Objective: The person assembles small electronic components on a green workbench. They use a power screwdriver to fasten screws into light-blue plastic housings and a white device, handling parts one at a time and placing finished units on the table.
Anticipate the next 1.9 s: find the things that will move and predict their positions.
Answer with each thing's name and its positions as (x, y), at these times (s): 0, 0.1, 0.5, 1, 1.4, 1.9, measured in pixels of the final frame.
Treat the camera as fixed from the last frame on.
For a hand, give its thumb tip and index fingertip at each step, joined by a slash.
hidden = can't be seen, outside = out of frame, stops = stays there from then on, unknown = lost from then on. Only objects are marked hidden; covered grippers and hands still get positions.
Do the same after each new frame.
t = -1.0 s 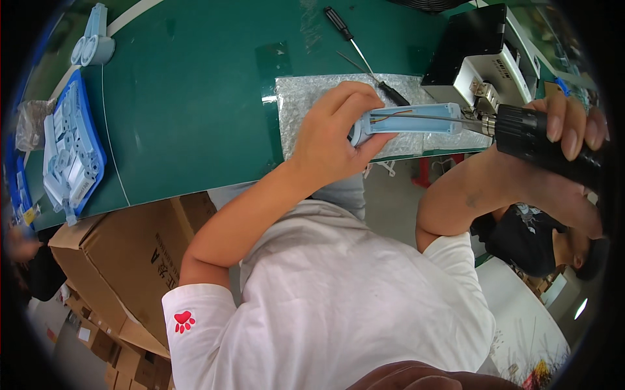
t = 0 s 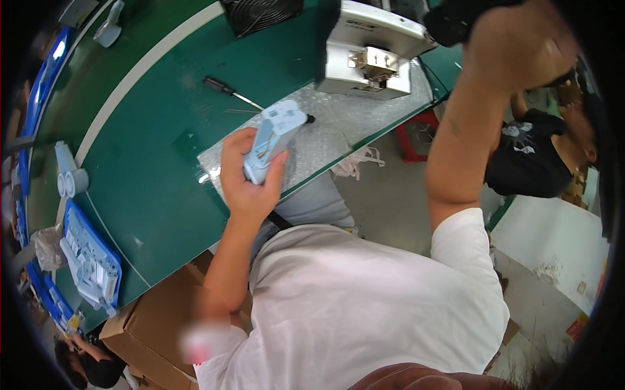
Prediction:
light-blue plastic housing with wires: (272, 139) (276, 139) (301, 134) (309, 144) (311, 139) (274, 144)
black power screwdriver: (448, 71) (449, 72) (457, 73) (445, 81) (433, 97) (463, 14)
left hand: (284, 155)/(263, 141) (286, 155)/(264, 141) (296, 155)/(275, 140) (297, 159)/(275, 141) (296, 158)/(274, 140) (284, 158)/(264, 145)

